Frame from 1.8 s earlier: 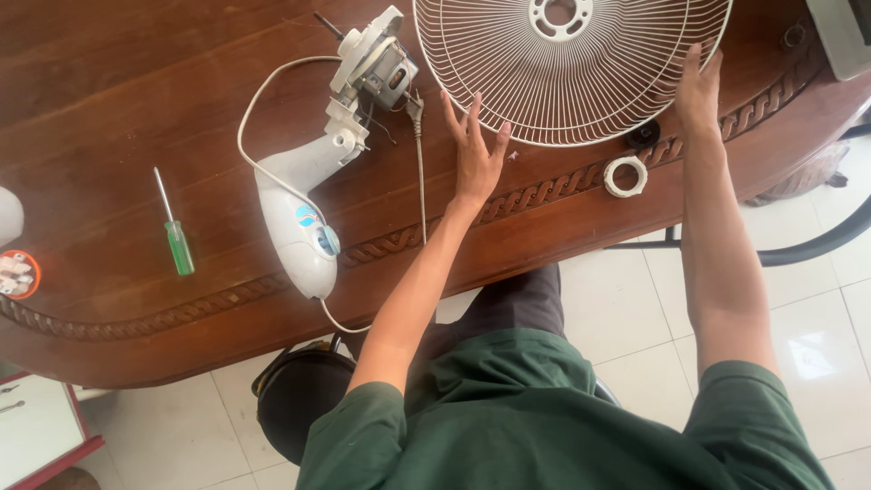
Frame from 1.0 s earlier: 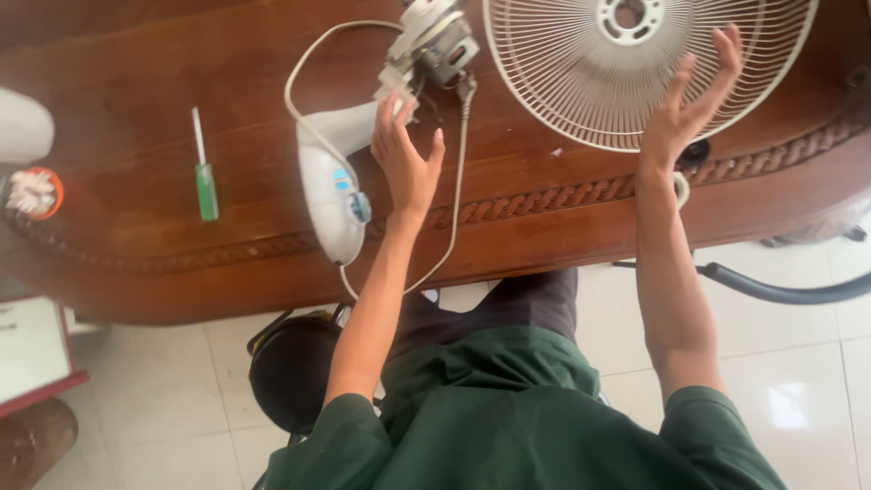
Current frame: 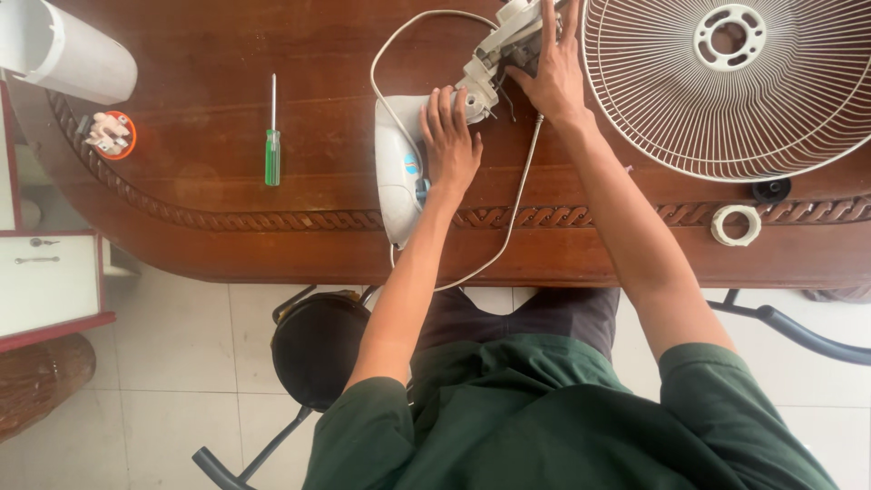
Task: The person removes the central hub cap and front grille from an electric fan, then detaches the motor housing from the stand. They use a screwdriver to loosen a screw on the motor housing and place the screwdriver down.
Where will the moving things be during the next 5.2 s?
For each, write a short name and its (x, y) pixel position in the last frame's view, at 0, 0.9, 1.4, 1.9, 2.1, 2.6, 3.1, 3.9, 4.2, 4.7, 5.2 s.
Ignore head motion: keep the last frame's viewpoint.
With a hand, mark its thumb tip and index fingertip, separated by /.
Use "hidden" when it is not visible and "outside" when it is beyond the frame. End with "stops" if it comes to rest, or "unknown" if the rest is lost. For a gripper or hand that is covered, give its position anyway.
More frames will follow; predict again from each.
white fan stand with motor and cord: (446, 117) (466, 142) (466, 143) (452, 143) (439, 140) (436, 141) (432, 135) (414, 132) (411, 125) (411, 127) (411, 152)
left hand: (477, 135)/(457, 88) (492, 148)/(473, 107) (507, 146)/(475, 110) (482, 160)/(471, 114) (463, 161)/(461, 120) (467, 159)/(457, 110) (465, 158)/(455, 107) (450, 159)/(447, 127) (451, 151)/(444, 107) (461, 131)/(438, 109) (463, 166)/(442, 137)
right hand: (511, 73)/outside (523, 85)/(551, 6) (523, 89)/(553, 6) (522, 116)/(565, 40) (522, 132)/(562, 62) (519, 120)/(551, 92) (519, 117)/(532, 99) (519, 151)/(545, 100) (515, 149)/(545, 97) (513, 147)/(537, 99) (518, 169)/(538, 131)

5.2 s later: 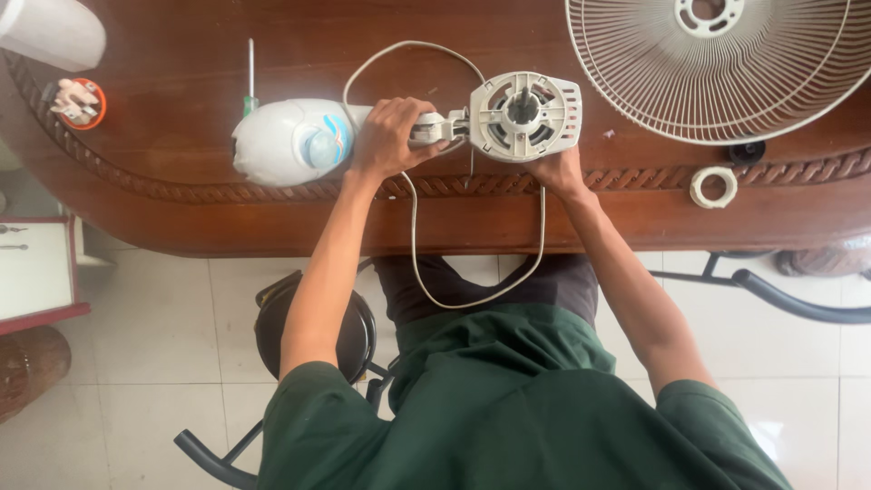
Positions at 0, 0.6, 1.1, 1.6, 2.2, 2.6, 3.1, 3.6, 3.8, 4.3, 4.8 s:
white fan stand with motor and cord: (397, 132) (400, 142) (401, 131) (393, 110) (390, 103) (390, 102) (389, 100) (389, 99) (391, 99) (391, 104) (395, 113)
left hand: (449, 144)/(427, 115) (447, 157)/(425, 121) (449, 142)/(425, 112) (440, 105)/(421, 99) (439, 83)/(417, 85) (437, 80)/(418, 82) (435, 77)/(416, 82) (435, 77)/(415, 83) (436, 77)/(414, 83) (437, 82)/(417, 83) (444, 94)/(421, 91)
right hand: (506, 147)/(525, 108) (512, 145)/(525, 114) (506, 141)/(523, 105) (502, 133)/(516, 95) (509, 108)/(528, 98) (508, 107)/(527, 96) (566, 76)/(550, 78) (566, 82)/(543, 82) (538, 112)/(545, 82) (555, 94)/(557, 80) (547, 47)/(571, 59)

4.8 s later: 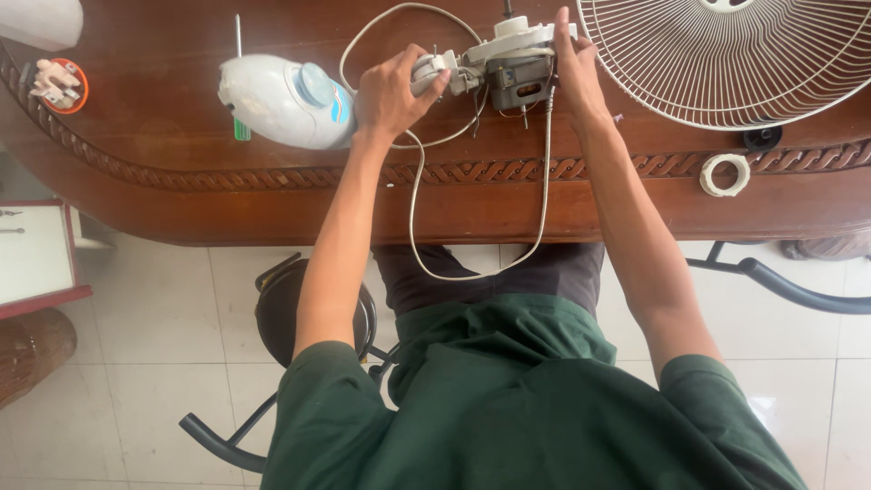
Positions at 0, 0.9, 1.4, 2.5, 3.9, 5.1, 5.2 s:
white fan stand with motor and cord: (397, 93) (397, 106) (403, 120) (408, 130) (409, 127) (412, 137) (412, 133)
left hand: (449, 72)/(425, 70) (452, 99)/(429, 83) (468, 136)/(450, 77) (530, 201)/(515, 85) (532, 194)/(532, 92) (489, 213)/(477, 180) (388, 205)/(394, 208)
right hand: (558, 22)/(582, 37) (557, 94)/(585, 55) (561, 145)/(601, 94) (556, 173)/(604, 126) (547, 140)/(561, 107) (587, 140)/(604, 111) (589, 140)/(606, 111)

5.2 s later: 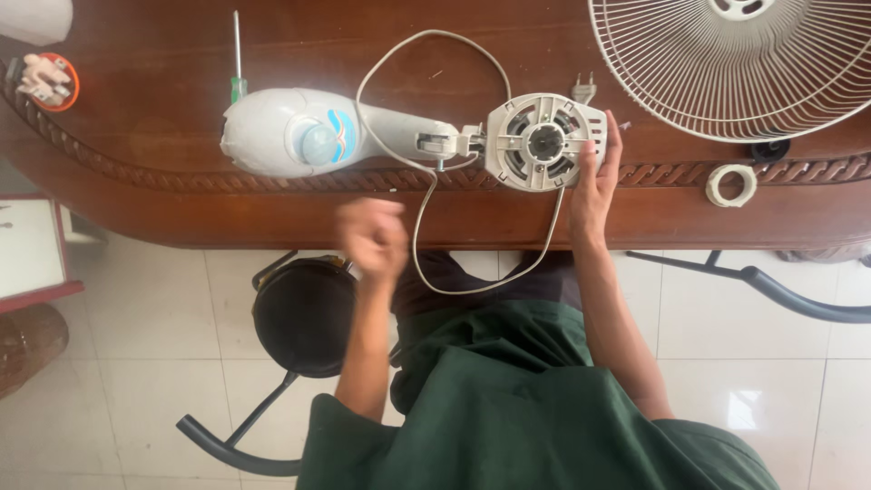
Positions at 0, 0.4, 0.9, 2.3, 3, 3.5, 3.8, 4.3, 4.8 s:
green-handled screwdriver: (238, 78) (238, 78) (231, 82) (532, 156) (544, 140) (540, 135) (531, 132) (539, 135) (560, 141)
left hand: (385, 210)/(391, 213) (254, 127)/(218, 122) (252, 120)/(236, 114) (563, 175)/(552, 135) (559, 153)/(556, 124) (557, 151)/(548, 121) (548, 147)/(537, 114) (557, 151)/(549, 121) (572, 162)/(564, 119)

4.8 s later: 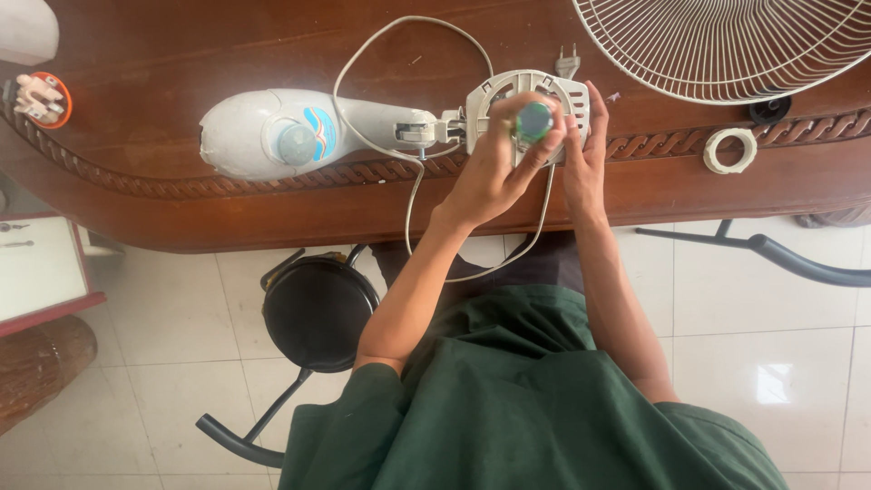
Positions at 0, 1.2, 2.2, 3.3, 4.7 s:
green-handled screwdriver: (533, 122) (515, 149) (561, 136) (552, 148) (559, 144)
left hand: (556, 143)/(544, 100) (536, 143)/(543, 132) (553, 172)/(528, 76) (556, 178)/(529, 83) (556, 178)/(529, 84)
right hand: (573, 119)/(590, 84) (519, 175)/(562, 77) (541, 134)/(551, 114) (548, 184)/(575, 142) (562, 173)/(585, 143)

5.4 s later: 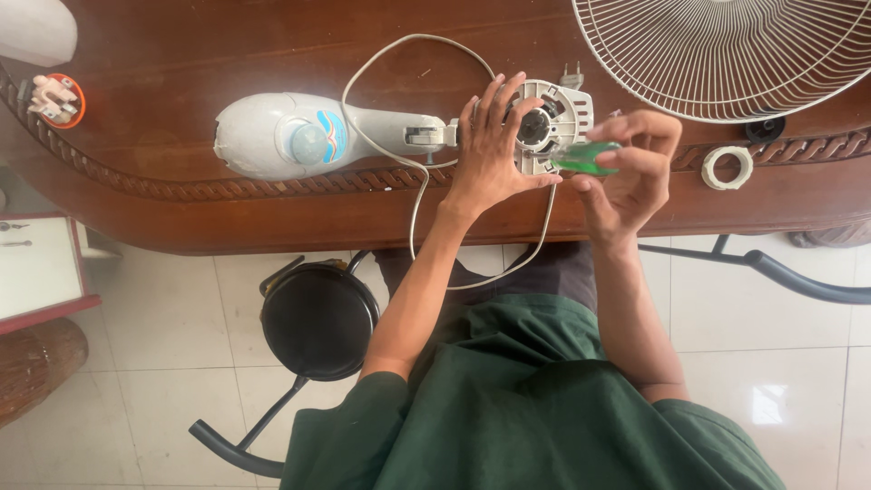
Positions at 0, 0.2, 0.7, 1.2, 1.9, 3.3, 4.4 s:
left hand: (561, 187)/(537, 96) (560, 187)/(536, 98) (563, 187)/(537, 96) (562, 188)/(535, 98) (564, 188)/(537, 98) (534, 172)/(541, 102) (527, 165)/(540, 91)
right hand: (580, 177)/(607, 153) (576, 171)/(606, 151) (606, 169)/(608, 150) (605, 182)/(627, 158) (599, 179)/(618, 158) (576, 176)/(596, 146) (599, 152)/(608, 130)

